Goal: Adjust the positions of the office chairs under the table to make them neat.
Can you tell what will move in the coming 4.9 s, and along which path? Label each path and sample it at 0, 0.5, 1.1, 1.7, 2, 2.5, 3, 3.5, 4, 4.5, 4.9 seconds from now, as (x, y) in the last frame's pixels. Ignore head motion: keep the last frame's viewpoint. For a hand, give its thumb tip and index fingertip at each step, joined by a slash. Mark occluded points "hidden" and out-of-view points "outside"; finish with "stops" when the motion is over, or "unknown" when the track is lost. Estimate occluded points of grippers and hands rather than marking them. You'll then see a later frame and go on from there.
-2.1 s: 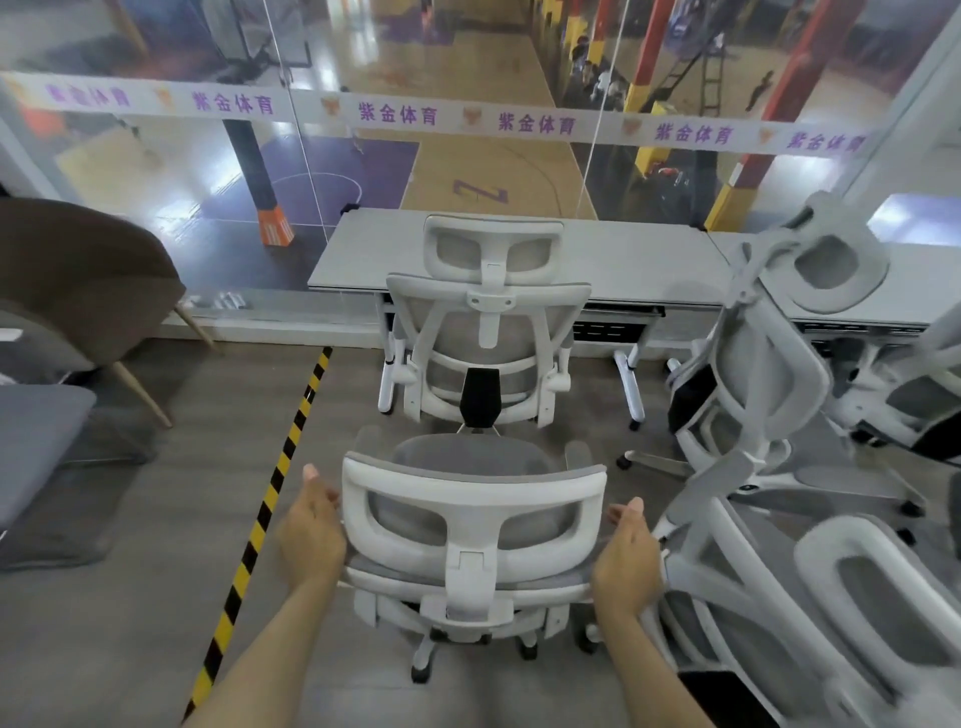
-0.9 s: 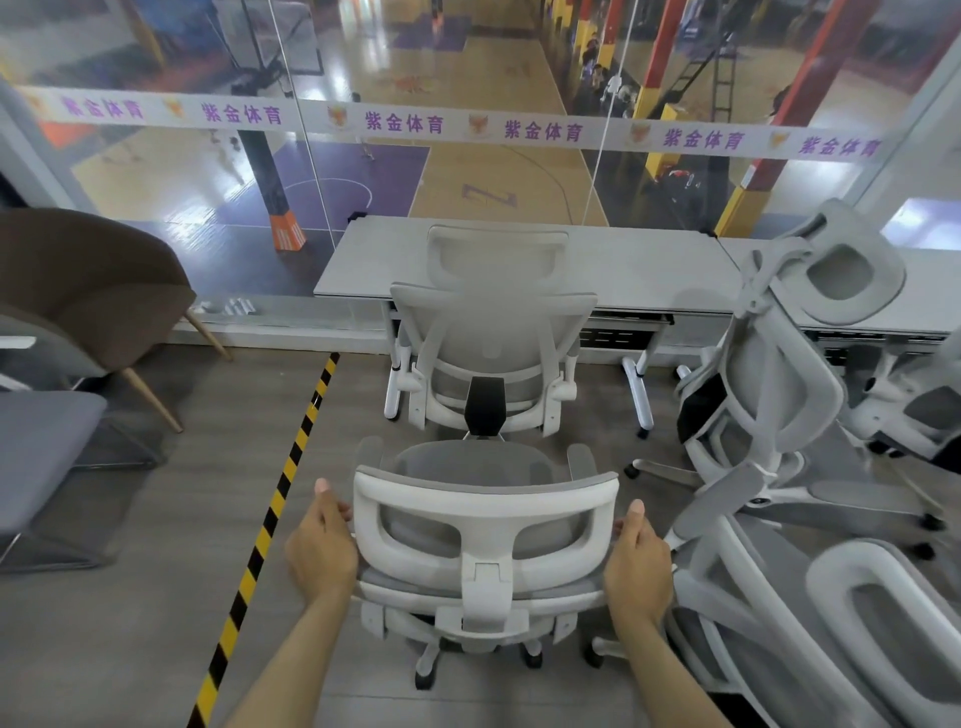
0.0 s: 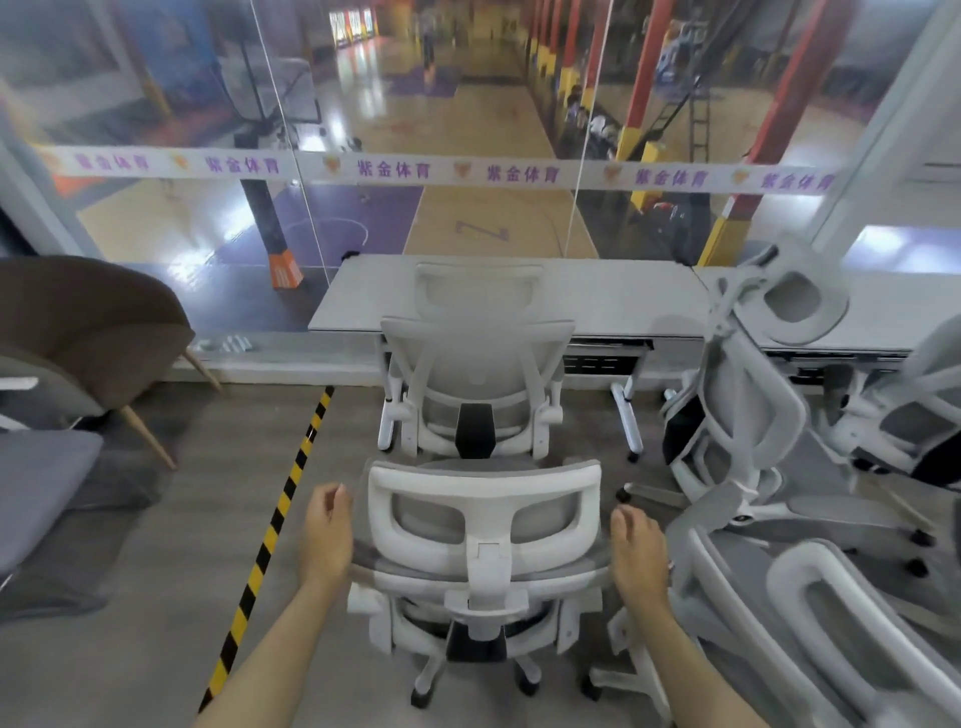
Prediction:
white office chair with grey mesh and headrest: (483, 573) (479, 535) stops
white office chair with grey mesh and headrest: (751, 413) (751, 413) (751, 413) (751, 413) (751, 413) (751, 413) (751, 413) (748, 409) (704, 410) (717, 429) (723, 443)
left hand: (343, 491)/(354, 497) (449, 580)/(455, 566) outside outside outside outside outside (960, 299)/(931, 285) (831, 272)/(807, 250) (848, 282)/(820, 273) (863, 296)/(829, 275)
right hand: (620, 515)/(617, 513) (730, 694)/(725, 660) outside outside outside outside outside outside (938, 359)/(934, 356) (903, 341)/(866, 306) (892, 340)/(861, 316)

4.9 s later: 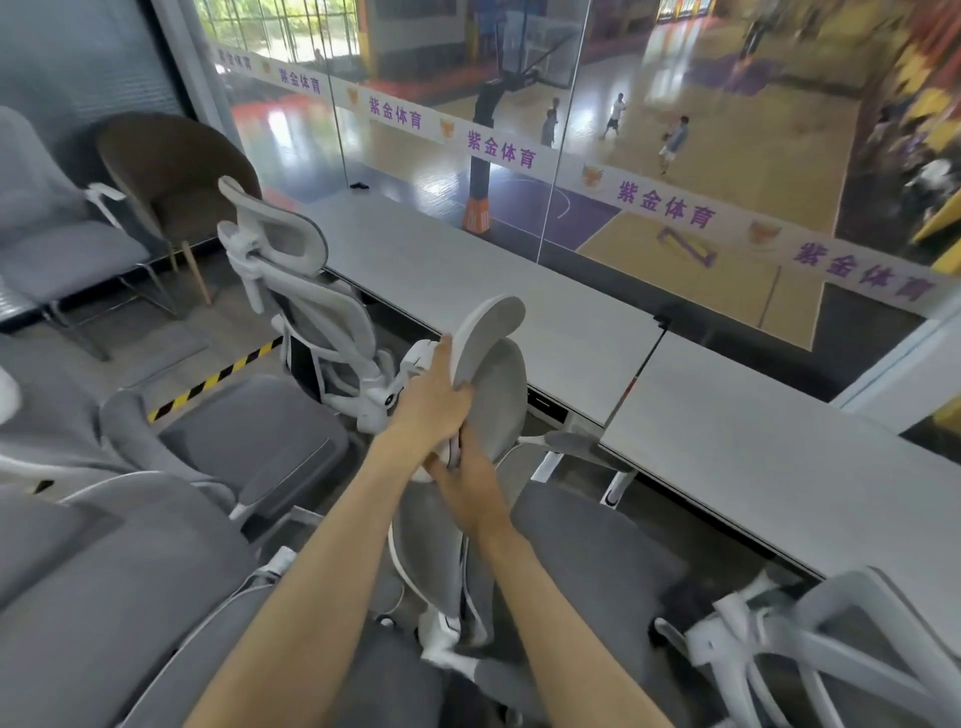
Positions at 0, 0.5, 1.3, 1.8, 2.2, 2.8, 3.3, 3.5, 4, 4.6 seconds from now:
white office chair with grey mesh and headrest: (473, 518) (459, 535) (462, 530) (481, 538) (471, 549) (459, 571) (456, 573) (452, 583) (426, 592) (423, 554)
left hand: (461, 381)/(445, 334) (450, 405)/(419, 352) (386, 428)/(371, 430) (417, 464)/(385, 455) (400, 486)/(380, 457) (405, 518)/(368, 496) (425, 514)/(384, 498) (420, 520)/(382, 504) (372, 538)/(336, 518) (390, 479)/(360, 477)
right hand: (424, 448)/(446, 406) (430, 485)/(428, 462) (462, 527)/(513, 418) (515, 511)/(580, 432) (510, 527)/(561, 472) (526, 528)/(575, 476) (563, 538)/(545, 534) (595, 556)/(575, 572) (565, 559)/(547, 561) (581, 523)/(561, 520)

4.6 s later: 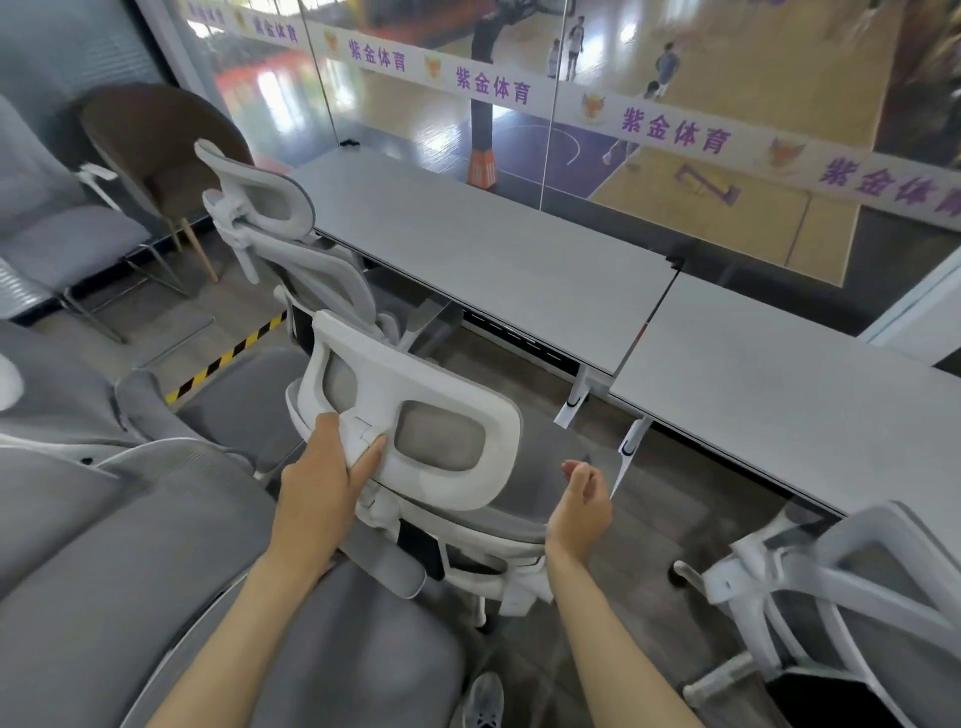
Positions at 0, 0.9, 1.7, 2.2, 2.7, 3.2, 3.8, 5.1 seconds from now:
white office chair with grey mesh and headrest: (438, 510) (419, 510) (451, 482) (489, 428) (513, 405) (515, 398) (517, 394) (504, 399)
left hand: (380, 438)/(351, 438) (318, 457)/(288, 458) (378, 403)/(353, 402) (445, 340)/(414, 332) (499, 311)/(467, 313) (507, 303)/(471, 305) (510, 296)/(474, 287) (224, 689)/(243, 683)
right hand: (585, 472)/(564, 471) (495, 481)/(493, 482) (544, 452)/(536, 454) (597, 394)/(585, 396) (636, 369)/(621, 372) (617, 357)/(600, 361) (614, 353)/(600, 358) outside

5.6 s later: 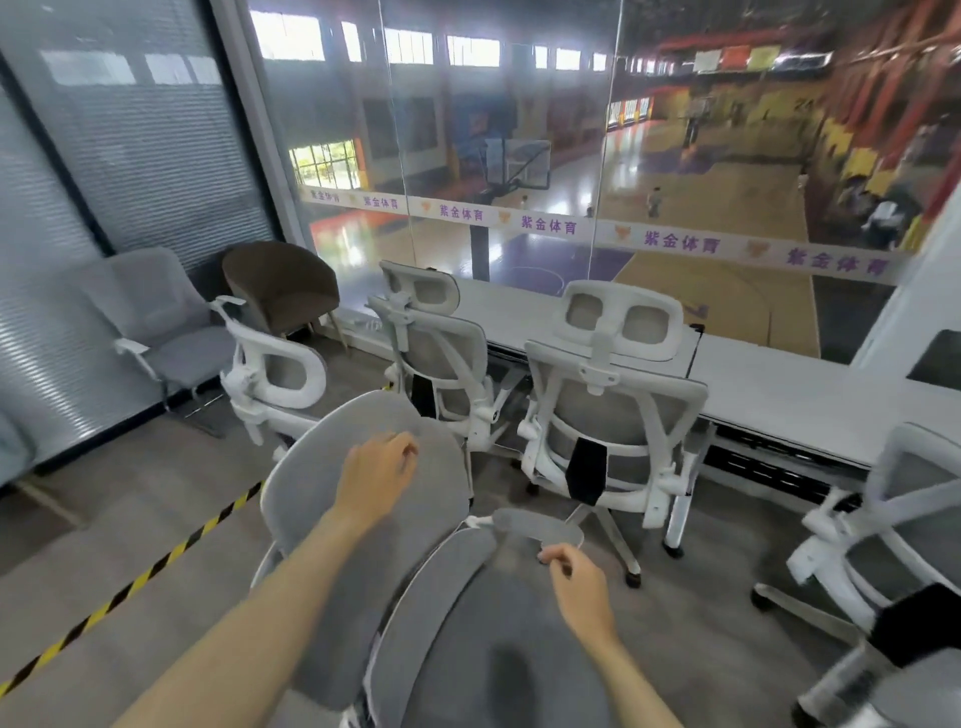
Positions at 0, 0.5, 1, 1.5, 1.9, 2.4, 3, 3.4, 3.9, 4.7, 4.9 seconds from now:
white office chair with grey mesh and headrest: (405, 578) (414, 566) (410, 601) (408, 668) (405, 703) (434, 693) (481, 614) (498, 588) (502, 572) (500, 561) (650, 638)
left hand: (408, 455)/(411, 456) (320, 444)/(336, 441) (297, 455)/(321, 445) (269, 543)/(293, 516) (214, 648)/(283, 600) (290, 548)/(309, 575) (410, 456)/(413, 484) (444, 434)/(446, 460) (456, 430)/(456, 457) (476, 451)/(475, 471) (509, 487)/(518, 487)
right hand: (556, 569)/(538, 565) (374, 547)/(361, 539) (265, 531)/(293, 511) (263, 721)/(305, 679) outside outside (579, 628)/(560, 602) (609, 592)/(596, 573) (617, 576)/(601, 560) (608, 577)/(609, 557) (620, 607)/(622, 589)

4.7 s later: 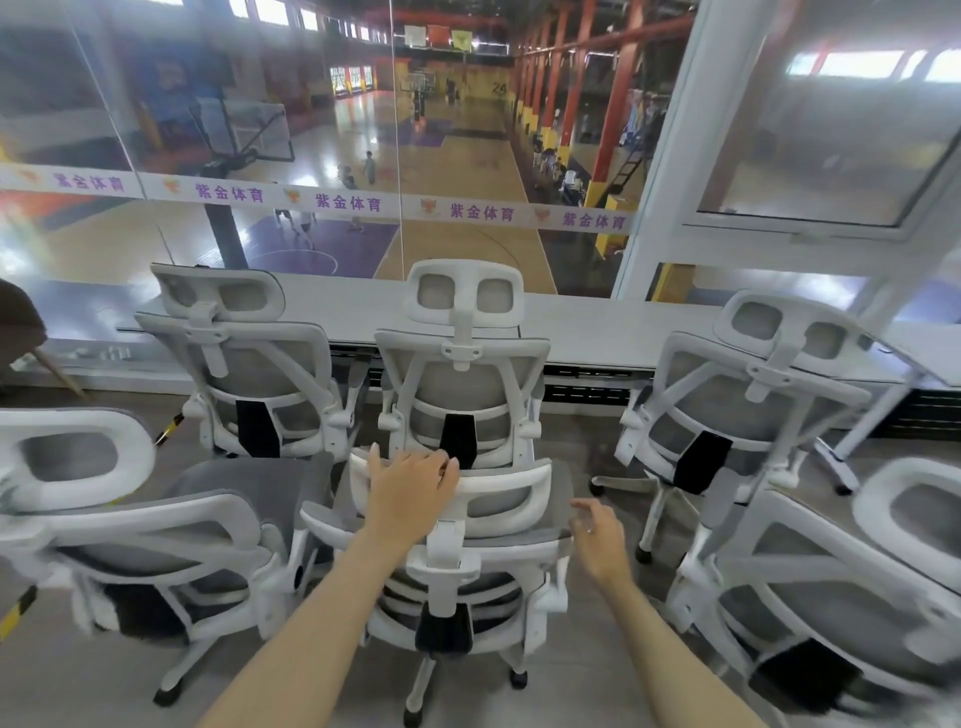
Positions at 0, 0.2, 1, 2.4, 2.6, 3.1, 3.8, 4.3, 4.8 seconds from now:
white office chair with grey mesh and headrest: (446, 558) (424, 521) stops
white office chair with grey mesh and headrest: (833, 593) (833, 593) (833, 593) (888, 661) (901, 675) outside (817, 715) stops
left hand: (446, 461)/(441, 481) (496, 483)/(496, 479) (820, 592)/(819, 569) (913, 533)/(919, 577) (940, 572)/(920, 585) outside outside (823, 435)/(816, 431) (756, 355)/(748, 364)
right hand: (577, 523)/(569, 507) (608, 542)/(601, 527) outside outside outside outside outside outside (869, 396)/(861, 393)

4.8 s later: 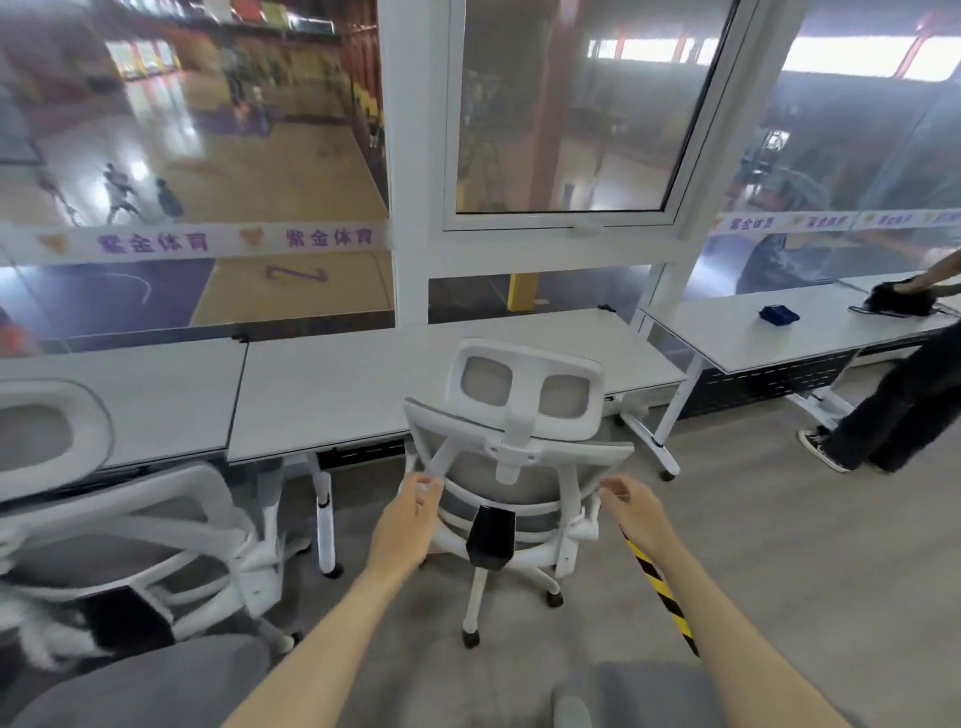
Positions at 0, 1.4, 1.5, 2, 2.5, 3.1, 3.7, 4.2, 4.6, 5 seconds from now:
white office chair with grey mesh and headrest: (646, 698) (646, 698) (646, 698) (646, 698) (646, 698) (646, 698) (646, 698) (646, 698) outside outside
left hand: (438, 479)/(439, 485) (491, 431)/(438, 392) (487, 422)/(433, 389) (484, 406)/(434, 375) (483, 421)/(433, 391) (465, 506)/(455, 486) outside/(636, 714) outside outside outside
right hand: (604, 492)/(598, 485) (585, 387)/(574, 401) (579, 383)/(568, 398) (576, 383)/(562, 392) (575, 383)/(573, 398) (599, 502)/(598, 499) (849, 690)/(835, 679) outside outside outside

